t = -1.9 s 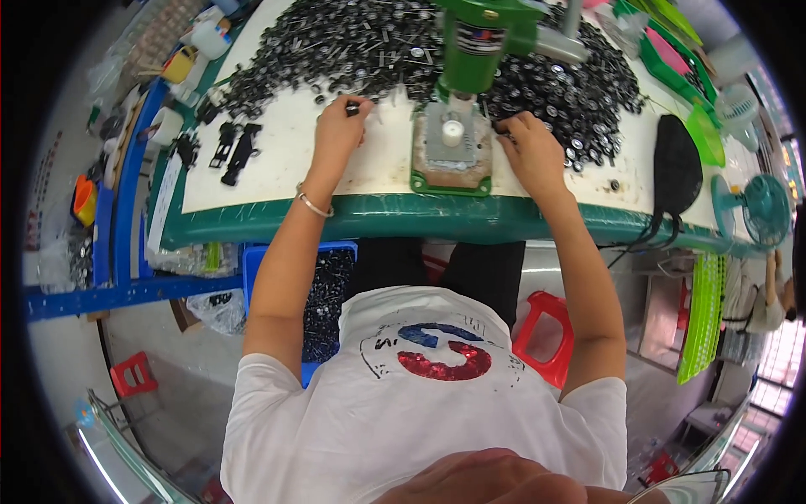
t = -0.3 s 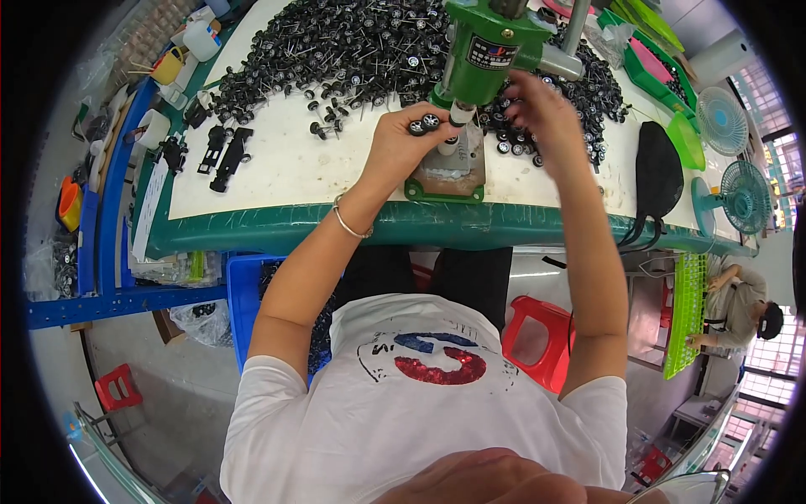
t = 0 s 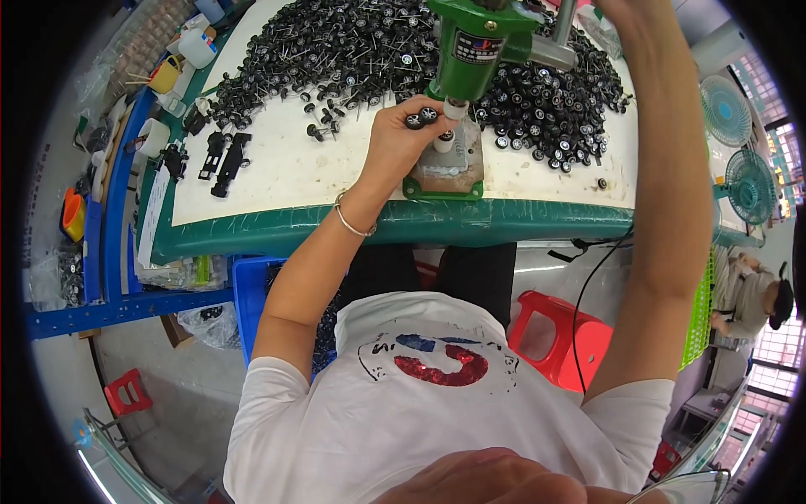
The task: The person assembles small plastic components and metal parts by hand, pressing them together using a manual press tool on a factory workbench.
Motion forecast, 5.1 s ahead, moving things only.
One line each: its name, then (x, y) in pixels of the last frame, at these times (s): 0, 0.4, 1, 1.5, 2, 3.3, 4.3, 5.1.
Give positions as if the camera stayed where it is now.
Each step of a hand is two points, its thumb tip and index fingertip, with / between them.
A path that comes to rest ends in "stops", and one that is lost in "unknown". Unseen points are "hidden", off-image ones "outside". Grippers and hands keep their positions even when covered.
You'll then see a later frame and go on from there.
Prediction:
metal press lever: (565, 19) (567, 22) (572, 33) (580, 40) (565, 6) (565, 20) stops
bunch of black wheel axles: (421, 118) (420, 121) (423, 124) (428, 129) (354, 104) (377, 150) (365, 142) (427, 120)
small black wheel: hidden hidden hidden hidden hidden (517, 140) (460, 130) (444, 137)
left hand: (455, 123)/(453, 115) (452, 124)/(451, 116) (452, 128)/(450, 119) (457, 130)/(456, 111) (375, 96)/(374, 98) (388, 151)/(382, 140) (390, 126)/(392, 122) (455, 129)/(449, 121)

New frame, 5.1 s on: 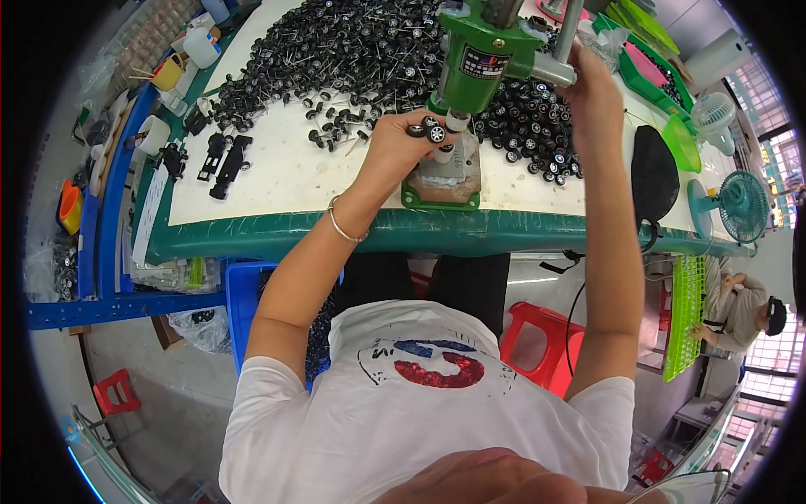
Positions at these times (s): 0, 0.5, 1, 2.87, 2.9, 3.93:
metal press lever: (568, 28) (567, 43) (573, 56) (562, 44) stops
bunch of black wheel axles: (428, 130) (425, 125) (425, 128) (369, 150) (363, 144) (395, 129)
small black wheel: hidden hidden hidden (507, 152) (507, 151) (446, 146)
left hand: (456, 139)/(450, 131) (455, 138)/(450, 126) (454, 141)/(448, 131) (382, 155)/(388, 146) (384, 152)/(385, 145) (438, 138)/(430, 134)
right hand: (581, 47)/(558, 38) outside unknown

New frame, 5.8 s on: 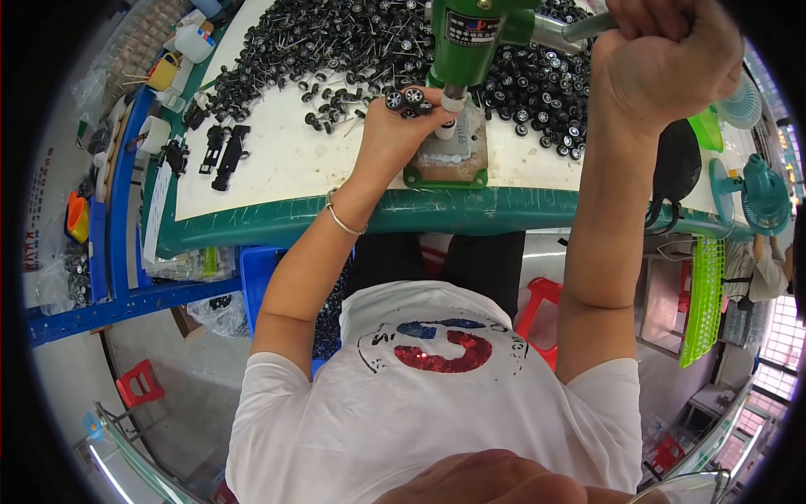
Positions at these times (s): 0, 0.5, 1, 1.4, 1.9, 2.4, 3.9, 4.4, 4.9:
metal press lever: (592, 26) outside (565, 4) (565, 4) (565, 4) (565, 4) (573, 6) (586, 22) outside
bunch of black wheel axles: (408, 102) (405, 101) (287, 172) hidden hidden hidden hidden hidden hidden
metal axle with black wheel: hidden hidden hidden hidden (359, 118) (414, 110) (447, 112) (447, 116) (428, 99)
small black wheel: hidden hidden hidden hidden (517, 127) (445, 118) (446, 125) (446, 125) (438, 114)
left hand: (454, 113)/(447, 103) (447, 110)/(441, 103) (311, 190)/(305, 187) (272, 219)/(268, 202) (359, 122)/(355, 121) (408, 115)/(408, 109) (453, 110)/(454, 101) (451, 115)/(452, 101) (433, 105)/(431, 87)

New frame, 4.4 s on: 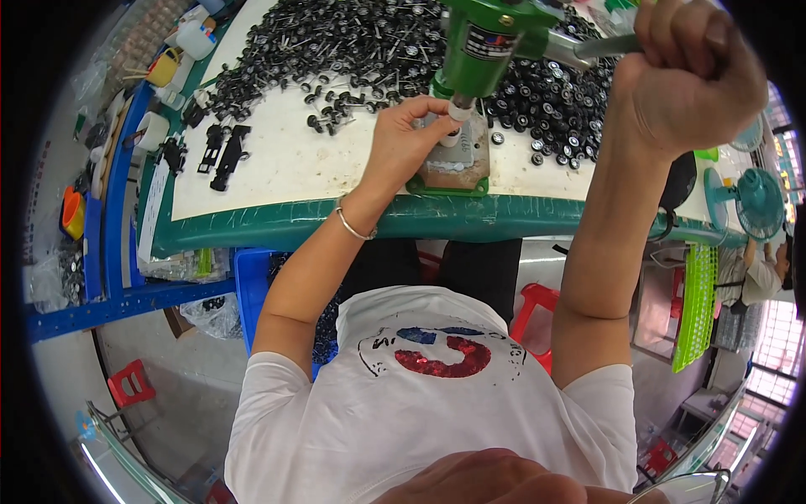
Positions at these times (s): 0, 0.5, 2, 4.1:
metal press lever: (608, 47) (584, 6) (579, 17) (574, 29)
bunch of black wheel axles: hidden hidden (383, 116) (422, 108)
metal axle with black wheel: (453, 123) (434, 106) hidden hidden
left hand: (457, 122)/(458, 108) (439, 112)/(438, 94) (417, 115)/(415, 105) (419, 102)/(419, 85)

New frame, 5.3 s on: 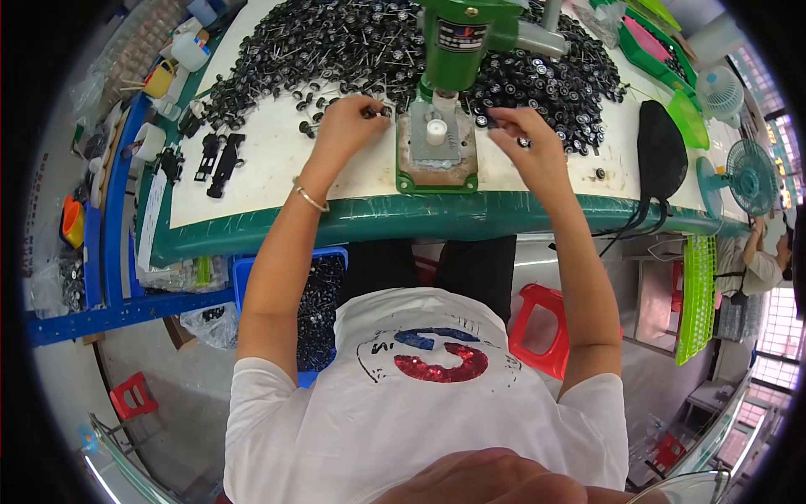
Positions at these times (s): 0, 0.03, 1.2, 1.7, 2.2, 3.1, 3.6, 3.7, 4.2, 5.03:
metal press lever: (552, 14) (552, 14) (557, 1) (559, 6) (565, 19) outside (555, 13) stops
bunch of black wheel axles: (370, 112) (368, 110) (411, 108) (421, 112) (419, 112) (350, 119) (365, 123) (367, 126) (375, 110) (389, 129)
small black wheel: (484, 121) (484, 121) (440, 129) (440, 129) (440, 129) hidden hidden hidden hidden hidden
small black wheel: hidden hidden hidden hidden hidden hidden (483, 119) (485, 121) (447, 121) (442, 123)
left hand: (384, 120)/(375, 109) (384, 116)/(375, 105) (444, 117)/(440, 110) (446, 117)/(444, 109) (444, 118)/(444, 110) (367, 100)/(363, 102) (374, 137)/(365, 136) (372, 140)/(362, 138) (412, 113)/(407, 108) (420, 129)/(417, 129)
right hand: (496, 135)/(496, 117) (488, 134)/(487, 116) outside unknown

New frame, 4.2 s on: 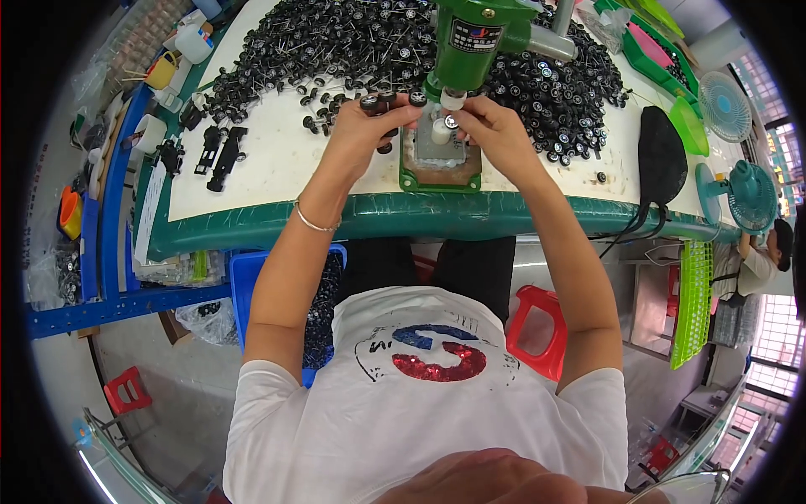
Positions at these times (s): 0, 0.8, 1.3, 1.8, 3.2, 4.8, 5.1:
metal press lever: (564, 16) (564, 16) (564, 16) (564, 16) hidden (578, 7) (578, 7)
bunch of black wheel axles: (379, 108) (392, 127) (393, 119) (416, 114) (425, 113) hidden hidden
left hand: (416, 112)/(411, 107) (423, 129)/(421, 128) (427, 119)/(422, 117) (451, 122)/(448, 113) (452, 119)/(450, 110) (301, 191)/(299, 172) (331, 128)/(330, 113)
right hand: (456, 117)/(450, 111) (445, 147)/(441, 136) (449, 118)/(452, 109) (549, 52)/(532, 44) unknown

